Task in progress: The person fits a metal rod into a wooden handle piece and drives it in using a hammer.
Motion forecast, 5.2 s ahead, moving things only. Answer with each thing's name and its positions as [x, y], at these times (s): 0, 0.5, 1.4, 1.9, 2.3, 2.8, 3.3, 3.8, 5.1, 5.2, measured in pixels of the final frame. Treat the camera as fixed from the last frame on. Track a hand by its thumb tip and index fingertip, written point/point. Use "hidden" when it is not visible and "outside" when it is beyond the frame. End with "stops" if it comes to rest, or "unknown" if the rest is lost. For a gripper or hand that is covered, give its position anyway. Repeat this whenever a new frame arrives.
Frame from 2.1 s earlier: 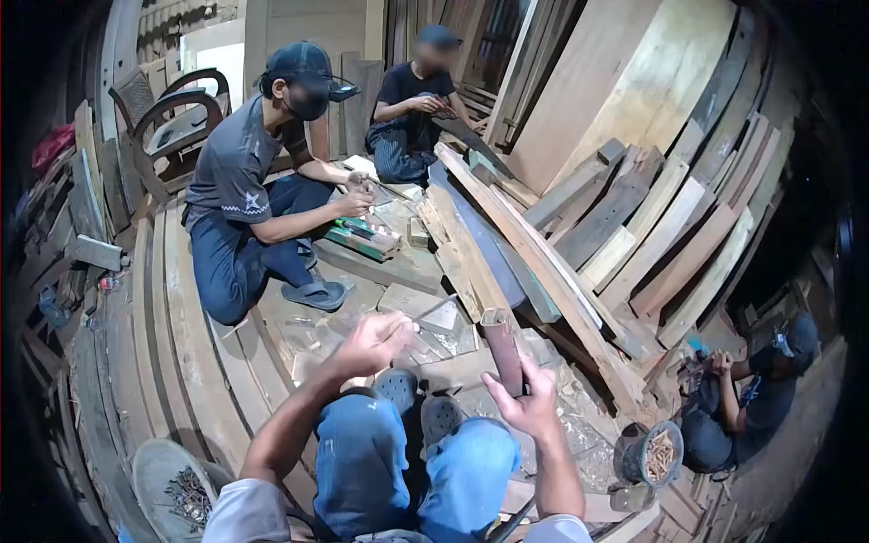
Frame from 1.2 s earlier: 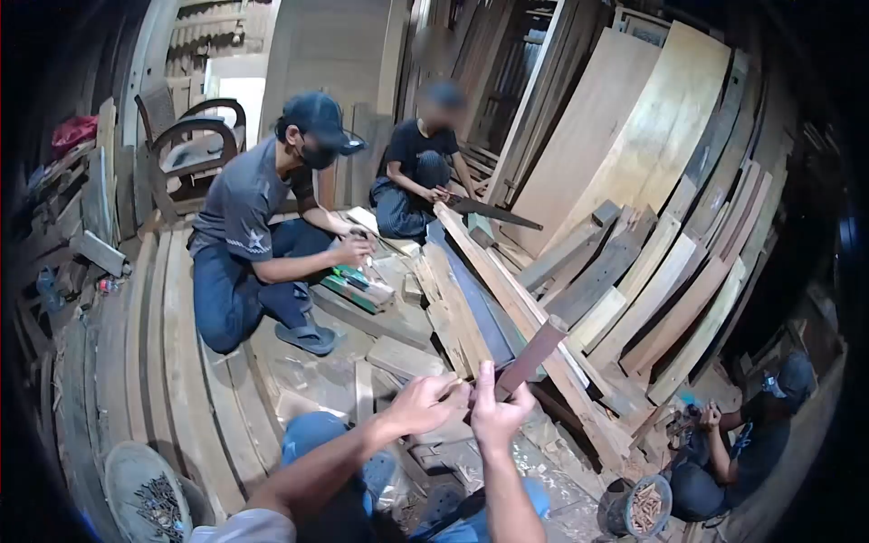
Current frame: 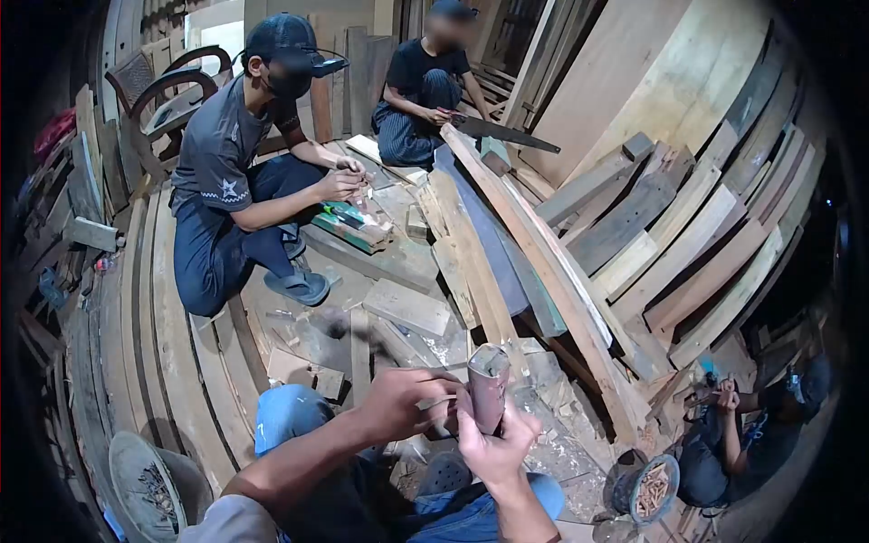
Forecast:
reddish sandpaper-wrapped block: [487, 388] [478, 385] [474, 386] [427, 379] [430, 371] [435, 375] [442, 368] [452, 385] [421, 368] [416, 368]
left hand: [445, 410]/[449, 399] [446, 404]/[441, 397] [445, 408]/[445, 401] [399, 411]/[416, 390] [406, 392]/[420, 379] [428, 395]/[431, 383] [426, 418]/[426, 388] [411, 404]/[437, 390] [411, 392]/[421, 382] [399, 390]/[411, 376]
right hand: [465, 404]/[475, 388] [457, 404]/[468, 386] [460, 409]/[474, 381] [450, 421]/[461, 380] [444, 408]/[465, 391] [448, 409]/[471, 399] [451, 410]/[471, 394] [457, 410]/[470, 384] [436, 413]/[456, 383] [433, 411]/[454, 383]

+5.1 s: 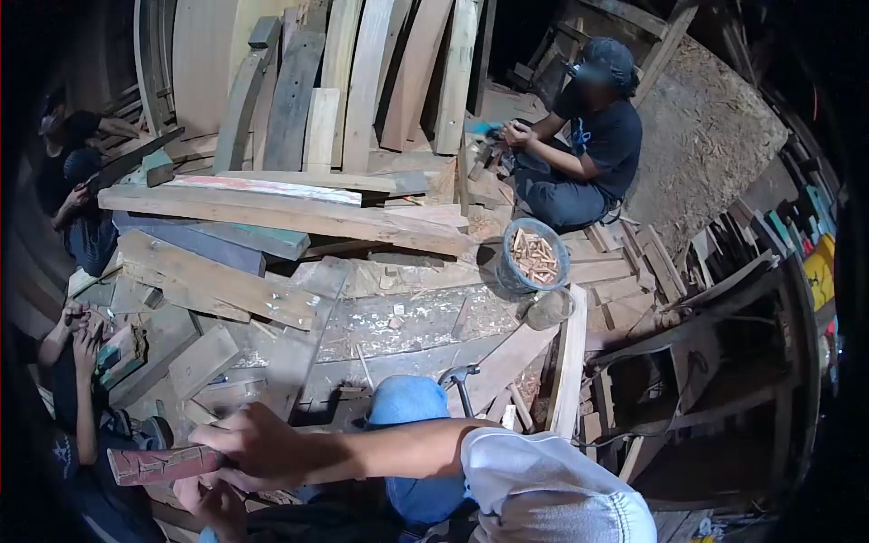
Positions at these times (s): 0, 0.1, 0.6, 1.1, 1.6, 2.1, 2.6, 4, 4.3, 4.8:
reddish sandpaper-wrapped block: [171, 463] [170, 466] [171, 469] [173, 473] [174, 459] [184, 402] [207, 328] [312, 460] [277, 394] [274, 391]
light wooden handle piece: hidden hidden hidden hidden hidden hidden [204, 453] outside [194, 506] [254, 438]
thin metal rod: hidden hidden hidden hidden hidden hidden [199, 413] outside [185, 468] [256, 412]
left hand: [210, 468]/[205, 453] [210, 471]/[201, 452] [205, 466]/[195, 454] [217, 470]/[201, 455] [225, 463]/[207, 449] [245, 455]/[225, 437] [210, 450]/[191, 424] outside [200, 507]/[188, 490] [262, 437]/[252, 436]
right hand: [225, 472]/[201, 440] [225, 472]/[202, 440] [226, 477]/[202, 441] [222, 472]/[212, 448] [225, 471]/[206, 435] [200, 444]/[202, 431] [198, 391]/[202, 382] [351, 490]/[312, 429] [305, 421]/[270, 361] [280, 394]/[301, 401]

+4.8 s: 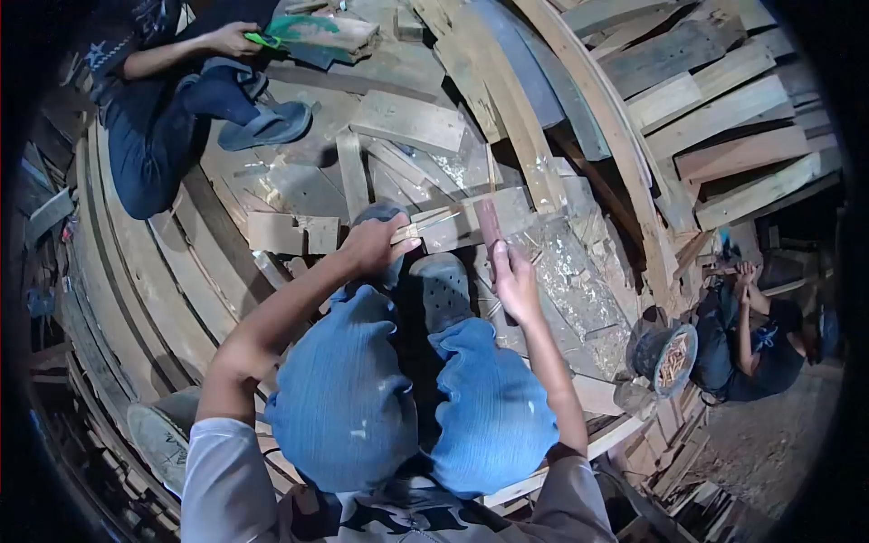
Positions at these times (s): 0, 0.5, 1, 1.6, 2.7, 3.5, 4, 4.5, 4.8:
reddish sandpaper-wrapped block: [490, 231] [478, 239] [475, 238] [466, 236] stops
left hand: [415, 243]/[402, 230] [424, 240]/[401, 240] [412, 246]/[400, 241] [407, 248]/[392, 246] [421, 241]/[406, 242] [418, 239]/[408, 247] stops
right hand: [500, 242]/[495, 263] [484, 248]/[479, 267] [480, 247]/[474, 265] [470, 246]/[472, 260] [464, 244]/[477, 249] stops

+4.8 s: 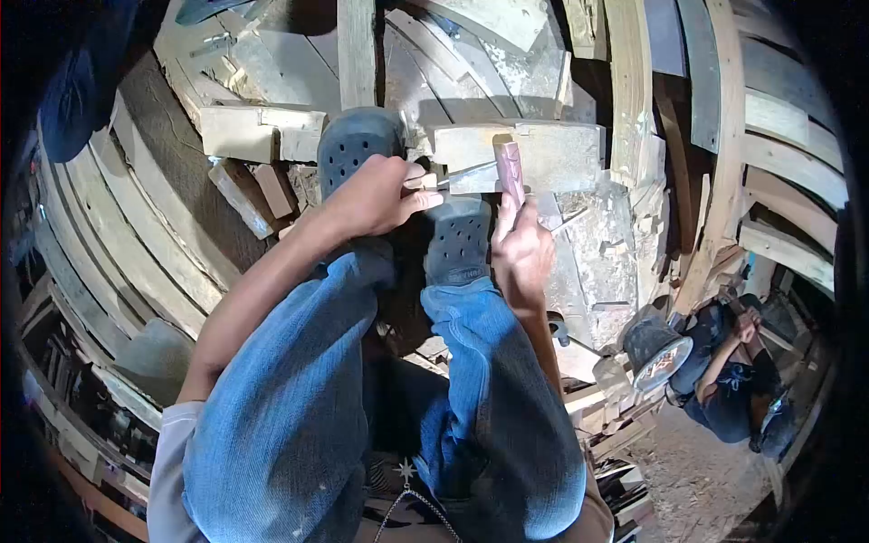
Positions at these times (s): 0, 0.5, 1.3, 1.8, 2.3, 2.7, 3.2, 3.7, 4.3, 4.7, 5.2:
reddish sandpaper-wrapped block: [509, 175] [510, 177] [508, 177] [507, 173] [538, 200] [662, 260] [658, 284] [647, 318] [619, 305] [576, 305] [563, 272]
light wooden handle piece: [421, 183] [418, 185] [418, 184] [383, 194] [424, 209] [346, 217] [370, 264] [399, 243] [406, 241] [405, 227] [414, 228]
thin metal rod: [468, 172] [466, 173] [465, 172] [435, 177] [480, 204] [512, 220] [570, 251] [535, 268] [507, 256] [502, 242] [495, 235]
left hand: [435, 199]/[419, 190] [423, 199]/[416, 182] [434, 191]/[413, 177] [405, 199]/[390, 185] [439, 219]/[434, 200] [356, 249]/[376, 213] [355, 346]/[411, 258] [392, 316]/[432, 239] [412, 313]/[436, 232] [418, 283]/[433, 213] [440, 262]/[450, 200]
right hand: [507, 203]/[524, 207] [507, 200]/[521, 210] [509, 200]/[525, 201] [503, 201]/[523, 202] [491, 195]/[479, 198] [663, 236]/[642, 226] [604, 262]/[598, 237] [538, 282]/[532, 254] [482, 271]/[473, 270] [478, 261]/[491, 243] [479, 233]/[471, 237]

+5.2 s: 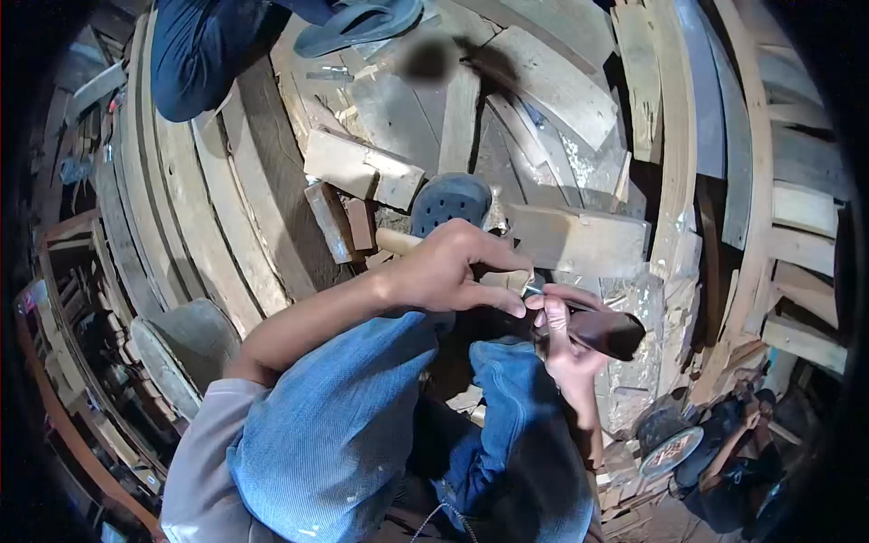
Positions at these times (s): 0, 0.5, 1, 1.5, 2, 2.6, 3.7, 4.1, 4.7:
reddish sandpaper-wrapped block: [602, 333] [626, 328] [622, 334] [628, 335] [656, 380] [708, 380] hidden outside outside
light wooden handle piece: [500, 282] [504, 275] [504, 272] [509, 275] [523, 291] [537, 296] [548, 527] [535, 444] [534, 480]
thin metal rod: [557, 299] [579, 288] [575, 289] [578, 289] [598, 317] [611, 318] outside outside outside
left hand: [514, 311]/[529, 267] [515, 305]/[526, 268] [517, 303]/[524, 266] [524, 305]/[534, 268] [532, 322]/[554, 284] [552, 320]/[562, 299] [521, 523]/[555, 519] [517, 454]/[541, 435] [533, 493]/[533, 477]
right hand: [545, 295]/[539, 298] [574, 283]/[558, 288] [572, 288]/[553, 287] [576, 292]/[578, 279] [596, 318]/[601, 300] [620, 323]/[596, 318] outside outside outside

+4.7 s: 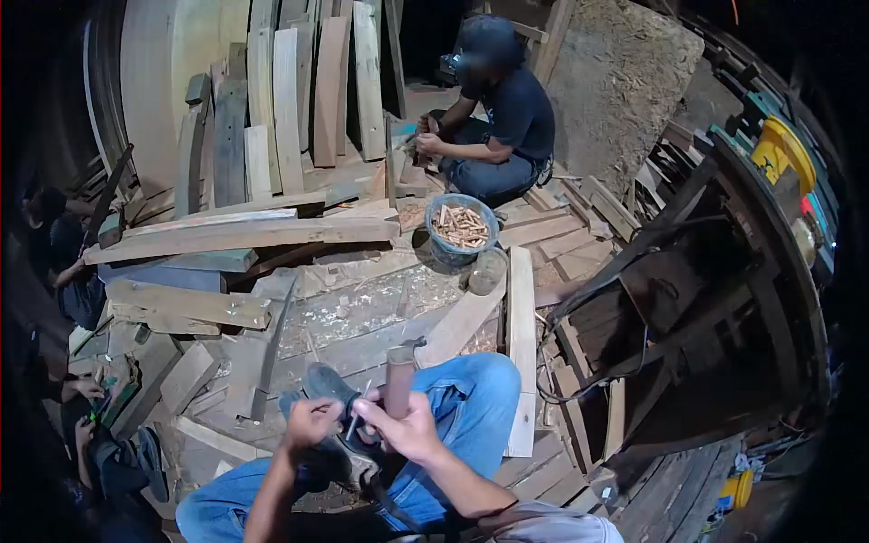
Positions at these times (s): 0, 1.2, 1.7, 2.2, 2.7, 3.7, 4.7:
reddish sandpaper-wrapped block: [398, 383] [324, 360] [331, 355] [331, 355] [331, 355] [331, 355] hidden
light wooden handle piece: [323, 410] [296, 409] [296, 409] [332, 411] [343, 425] [329, 422] [323, 417]
claw hammer: [414, 346] [414, 346] [405, 352] [377, 336] [370, 351] [366, 364] [315, 338]
left hand: [340, 408]/[343, 408] [218, 414]/[229, 411] [242, 414]/[258, 423] [357, 423]/[339, 395] [354, 431]/[345, 425] [343, 430]/[336, 422] [335, 421]/[331, 415]
right hand: [359, 404]/[361, 404] [344, 358]/[355, 344] [402, 374]/[410, 367] [381, 355]/[393, 342] [377, 354]/[389, 349] [379, 364]/[385, 358] [321, 343]/[336, 333]

